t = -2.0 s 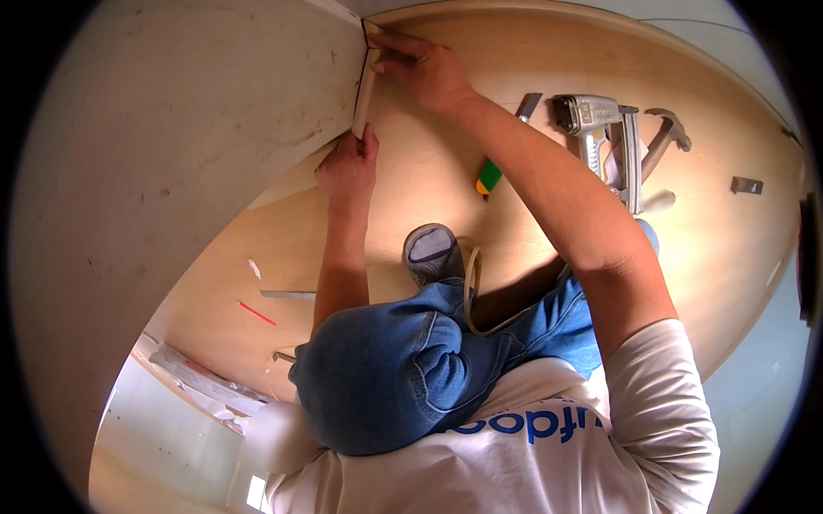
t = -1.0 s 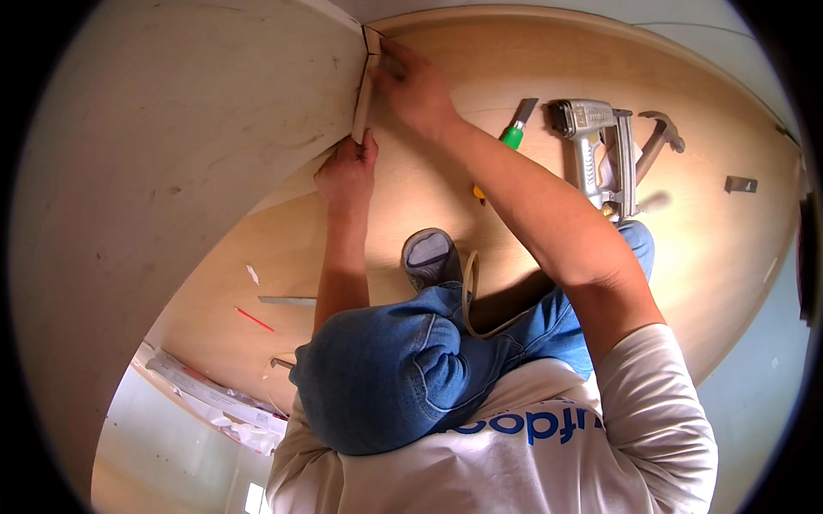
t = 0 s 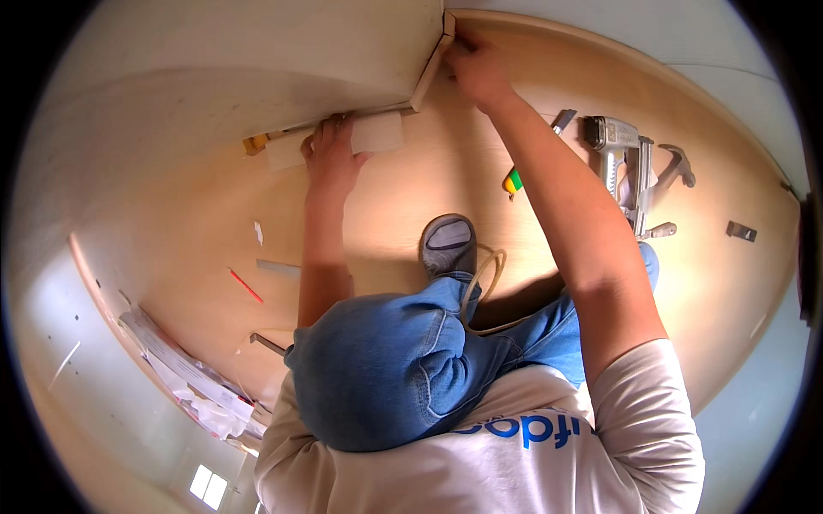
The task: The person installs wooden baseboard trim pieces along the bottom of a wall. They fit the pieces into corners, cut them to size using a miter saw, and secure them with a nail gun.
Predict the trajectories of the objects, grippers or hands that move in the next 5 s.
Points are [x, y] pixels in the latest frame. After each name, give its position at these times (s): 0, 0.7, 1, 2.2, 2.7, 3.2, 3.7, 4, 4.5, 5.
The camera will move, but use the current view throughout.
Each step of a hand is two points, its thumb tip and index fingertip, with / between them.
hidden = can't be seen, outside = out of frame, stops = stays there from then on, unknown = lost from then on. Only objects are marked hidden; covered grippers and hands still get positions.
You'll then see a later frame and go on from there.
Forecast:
long wooden baseboard piece: [336, 140] [335, 129] [336, 128] [341, 118] [336, 121] [337, 123] [341, 125] [343, 124] [347, 122] [350, 127]
left hand: [367, 155]/[351, 118] [369, 126]/[370, 112] [372, 124]/[373, 110] [325, 122]/[315, 125] [324, 129]/[283, 140] [375, 127]/[370, 109] [370, 123]/[369, 112] [371, 122]/[370, 111] [371, 122]/[372, 110] [370, 135]/[366, 126]

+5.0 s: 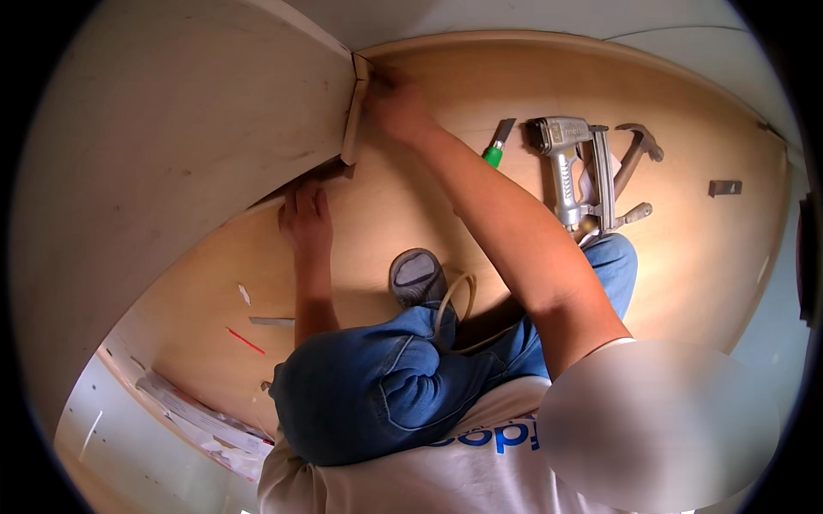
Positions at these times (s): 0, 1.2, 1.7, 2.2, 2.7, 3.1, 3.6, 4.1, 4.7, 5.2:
left hand: [319, 190]/[313, 182] [356, 153]/[345, 173] [360, 148]/[344, 177] [362, 148]/[346, 177] [361, 151]/[347, 177] [362, 152]/[348, 177] [361, 149]/[346, 179] [362, 149]/[346, 175] [363, 150]/[345, 170] [346, 174]/[333, 176]
right hand: [363, 94]/[378, 68] [387, 83]/[366, 73] [389, 75]/[371, 70] [394, 78]/[368, 72] [391, 85]/[367, 71] [393, 83]/[365, 72] [382, 87]/[365, 73] [373, 88]/[363, 71] [363, 91]/[378, 72] [367, 81]/[376, 66]

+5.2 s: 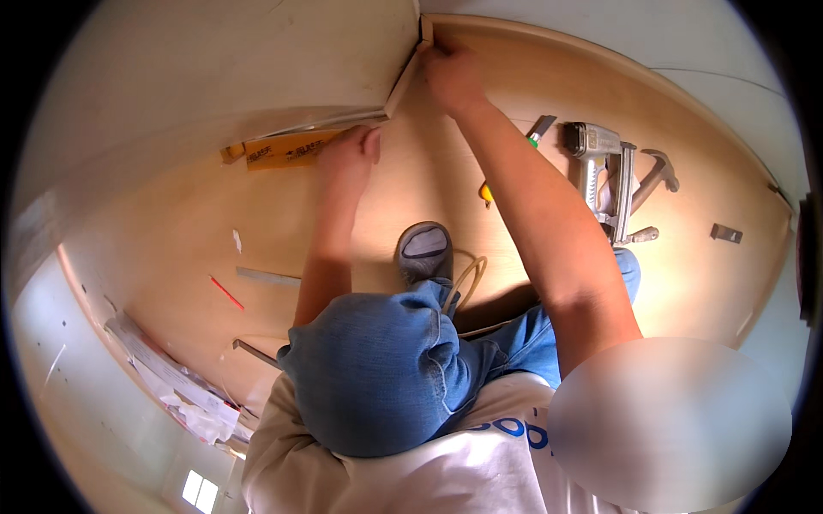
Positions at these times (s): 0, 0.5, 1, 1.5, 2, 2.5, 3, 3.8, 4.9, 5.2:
short wooden baseboard piece: [405, 81] [409, 77] [412, 76] [411, 76] [411, 78] [413, 77] [410, 78] [411, 79] [423, 120] [531, 189]
long wooden baseboard piece: [309, 148] [314, 148] [308, 142] [312, 133] [309, 128] [314, 124] [313, 126] [314, 125] [365, 153] [424, 225]
left hand: [377, 133]/[362, 134] [333, 159]/[326, 126] [330, 141]/[333, 122] [335, 137]/[322, 131] [335, 117]/[343, 123] [284, 132]/[244, 144] [286, 131]/[239, 140] [288, 131]/[242, 135] [382, 168]/[366, 131] [444, 241]/[419, 156]
right hand: [421, 47]/[431, 36] [424, 45]/[431, 35] [426, 45]/[434, 36] [424, 47]/[433, 37] [424, 46]/[433, 36] [428, 47]/[435, 37] [423, 47]/[429, 37] [423, 47]/[429, 38] [444, 116]/[432, 104] [535, 198]/[541, 155]

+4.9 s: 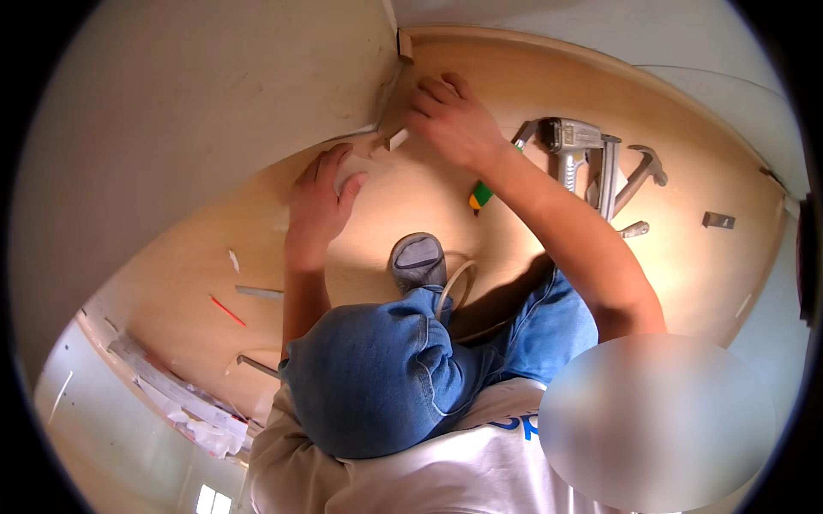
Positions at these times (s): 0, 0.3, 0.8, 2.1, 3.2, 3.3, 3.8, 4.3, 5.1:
short wooden baseboard piece: [405, 132] [515, 197] [603, 459] [622, 448] outside outside outside [555, 487] [565, 485]
long wooden baseboard piece: [350, 172] [409, 219] [531, 460] [540, 480] outside outside outside outside outside
silver pneumatic nail gun: [580, 157] [580, 157] [580, 157] [580, 157] [582, 163] [579, 153] [694, 460] outside outside
left hand: [369, 183]/[350, 148] [432, 254]/[402, 174] [509, 445]/[635, 452] [582, 465]/[642, 458] [491, 505]/outside [480, 500]/outside [511, 508]/outside [519, 475]/[526, 513] [517, 479]/[531, 510]
right hand: [426, 127]/[414, 116] [518, 206]/[523, 162] [570, 470]/[634, 446] [610, 444]/[645, 451] [549, 181]/[589, 154] [556, 172]/[584, 137] [698, 456]/[702, 438] outside/[600, 469] outside/[578, 488]

